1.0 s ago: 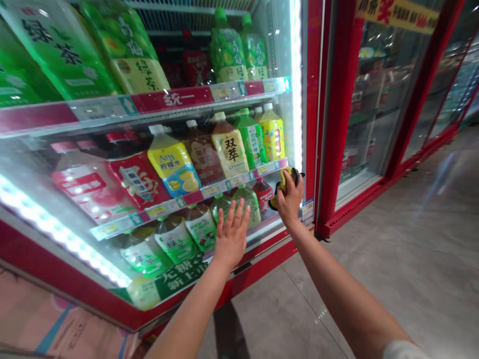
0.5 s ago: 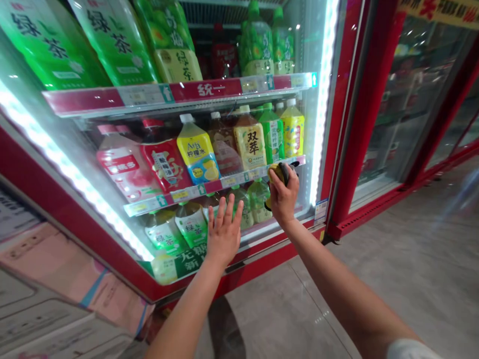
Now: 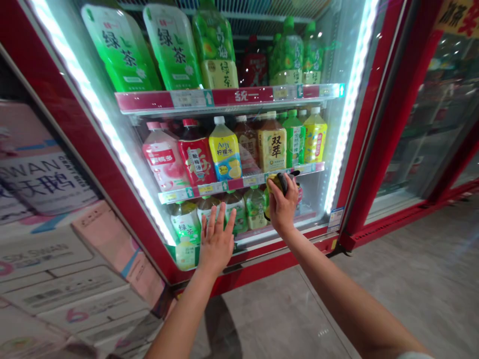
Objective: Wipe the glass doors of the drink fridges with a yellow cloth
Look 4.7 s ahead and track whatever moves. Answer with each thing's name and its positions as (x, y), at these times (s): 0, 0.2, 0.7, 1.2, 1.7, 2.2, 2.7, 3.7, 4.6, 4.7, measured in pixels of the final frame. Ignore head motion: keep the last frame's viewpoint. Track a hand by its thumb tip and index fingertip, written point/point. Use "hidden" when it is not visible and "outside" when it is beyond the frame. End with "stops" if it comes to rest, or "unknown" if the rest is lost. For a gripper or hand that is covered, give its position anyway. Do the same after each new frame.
yellow and dark grey cloth: (280, 186) (264, 198) (239, 205) (224, 212) (200, 216) (179, 220) (172, 217) (169, 209) (135, 204) (139, 217)
left hand: (231, 234)/(237, 211) (225, 235)/(229, 211) (206, 245)/(209, 220) (184, 254)/(190, 229) (178, 257)/(176, 229) (169, 264)/(160, 236) (167, 274)/(160, 244) (171, 279)/(159, 248) (171, 272)/(156, 246) (173, 273)/(156, 247)
right hand: (273, 194)/(267, 182) (261, 213)/(249, 207) (237, 221)/(224, 215) (225, 228)/(209, 226) (202, 229)/(181, 227) (188, 238)/(160, 233) (175, 236)/(152, 228) (170, 226)/(145, 220) (135, 227)/(116, 224) (136, 239)/(123, 239)

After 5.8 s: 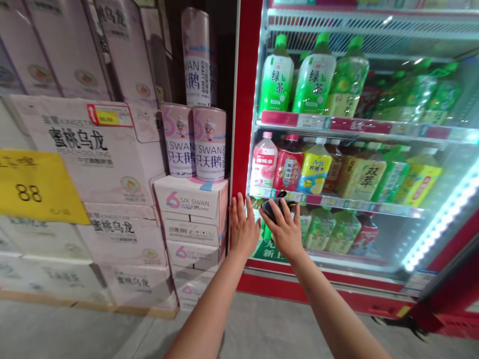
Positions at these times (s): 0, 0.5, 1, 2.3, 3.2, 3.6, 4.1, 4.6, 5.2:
yellow and dark grey cloth: (274, 209) (322, 207) (334, 200) (344, 208) (401, 212) (401, 203) (401, 202) (434, 212) (478, 190)
left hand: (256, 218)/(248, 196) (264, 216)/(263, 195) (279, 216)/(279, 194) (299, 225)/(309, 204) (334, 226)/(358, 207) (349, 227)/(377, 210) (360, 224)/(391, 207) (385, 217)/(423, 198) (385, 216)/(423, 193)
right hand: (274, 221)/(259, 209) (314, 218)/(311, 201) (325, 209)/(322, 190) (340, 219)/(331, 201) (389, 220)/(395, 202) (391, 207)/(392, 190) (387, 212)/(385, 196) (423, 216)/(426, 198) (463, 198)/(474, 178)

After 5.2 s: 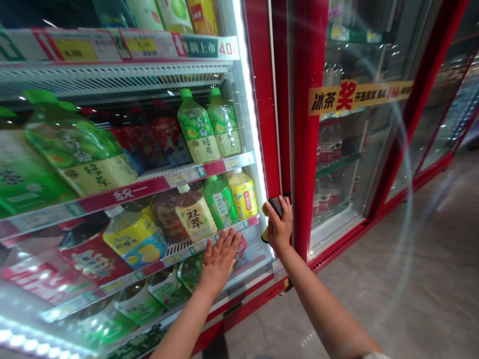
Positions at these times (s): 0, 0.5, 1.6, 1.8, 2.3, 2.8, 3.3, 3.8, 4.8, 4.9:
yellow and dark grey cloth: (273, 211) (274, 215) (268, 208) (256, 226) (251, 225) (233, 230) (218, 231) (206, 234) (173, 250) (157, 253)
left hand: (234, 255)/(240, 234) (235, 255)/(239, 235) (227, 255)/(237, 237) (218, 260)/(227, 242) (208, 261)/(220, 243) (195, 269)/(206, 250) (181, 275)/(189, 257) (161, 288)/(162, 270) (124, 314)/(106, 297) (124, 313)/(100, 296)
right hand: (271, 218)/(266, 205) (272, 221)/(269, 207) (264, 212)/(268, 196) (255, 232)/(248, 221) (248, 231)/(240, 222) (229, 239)/(217, 230) (214, 239)/(201, 229) (205, 244)/(185, 233) (173, 262)/(150, 255) (156, 267)/(133, 256)

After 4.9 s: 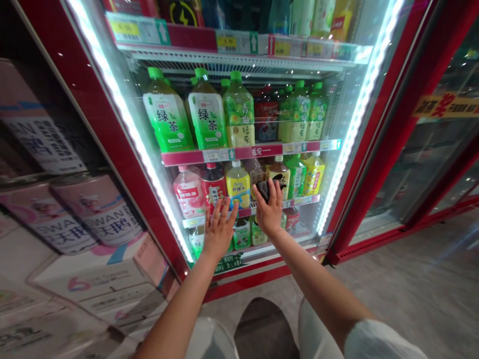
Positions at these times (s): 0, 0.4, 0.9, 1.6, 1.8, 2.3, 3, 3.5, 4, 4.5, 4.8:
yellow and dark grey cloth: (265, 191) (264, 196) (252, 205) (207, 200) (205, 217) (185, 219) (154, 201) (150, 209) (140, 198) (152, 208) (174, 221)
left hand: (233, 227)/(238, 206) (225, 231)/(230, 210) (214, 237)/(218, 217) (188, 247)/(185, 224) (182, 250)/(177, 228) (177, 254)/(173, 234) (169, 262)/(163, 243) (160, 267)/(146, 246) (158, 261)/(143, 240) (160, 258)/(143, 236) (158, 257)/(141, 235)
right hand: (259, 201)/(253, 188) (261, 207)/(250, 196) (251, 214)/(236, 213) (207, 214)/(191, 207) (206, 230)/(189, 229) (186, 231)/(168, 232) (156, 219)/(139, 218) (149, 227)/(135, 226) (142, 216)/(127, 216) (157, 226)/(139, 227) (173, 236)/(156, 234)

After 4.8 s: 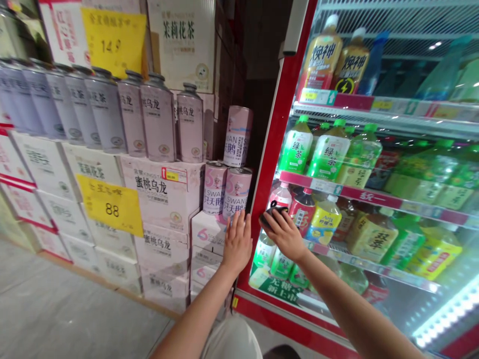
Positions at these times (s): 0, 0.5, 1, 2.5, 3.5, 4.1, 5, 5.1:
yellow and dark grey cloth: (272, 216) (291, 218) (319, 216) (398, 236) (451, 258) (459, 263) outside outside
left hand: (250, 237)/(249, 215) (263, 230)/(267, 208) (280, 226)/(286, 203) (334, 238)/(350, 218) (365, 249)/(397, 234) (386, 255)/(419, 238) (416, 263)/(464, 254) (419, 262)/(468, 253)
right hand: (268, 227)/(259, 220) (286, 229)/(277, 217) (311, 228)/(304, 214) (388, 243)/(383, 223) (441, 263)/(443, 241) (452, 269)/(444, 246) outside outside

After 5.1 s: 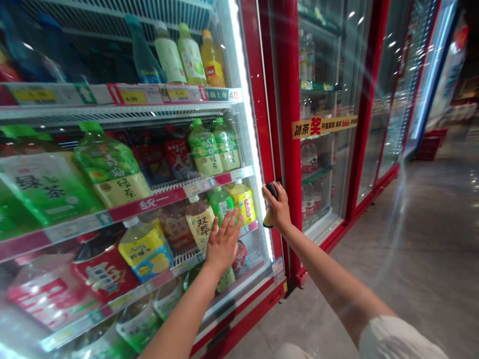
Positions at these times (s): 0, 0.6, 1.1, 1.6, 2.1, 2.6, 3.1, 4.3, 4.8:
yellow and dark grey cloth: (270, 196) (265, 168) (257, 176) (246, 184) (233, 183) (199, 189) (175, 203) (49, 263) outside
left hand: (235, 238)/(243, 215) (232, 231)/(236, 207) (223, 236)/(225, 213) (211, 242)/(209, 217) (194, 249)/(189, 223) (170, 264)/(152, 236) (141, 284)/(111, 259) (54, 332)/outside outside
right hand: (271, 199)/(262, 188) (264, 172)/(258, 159) (252, 182)/(246, 169) (242, 189)/(236, 175) (226, 193)/(220, 175) (197, 199)/(184, 183) (173, 216)/(157, 204) (51, 286)/outside outside

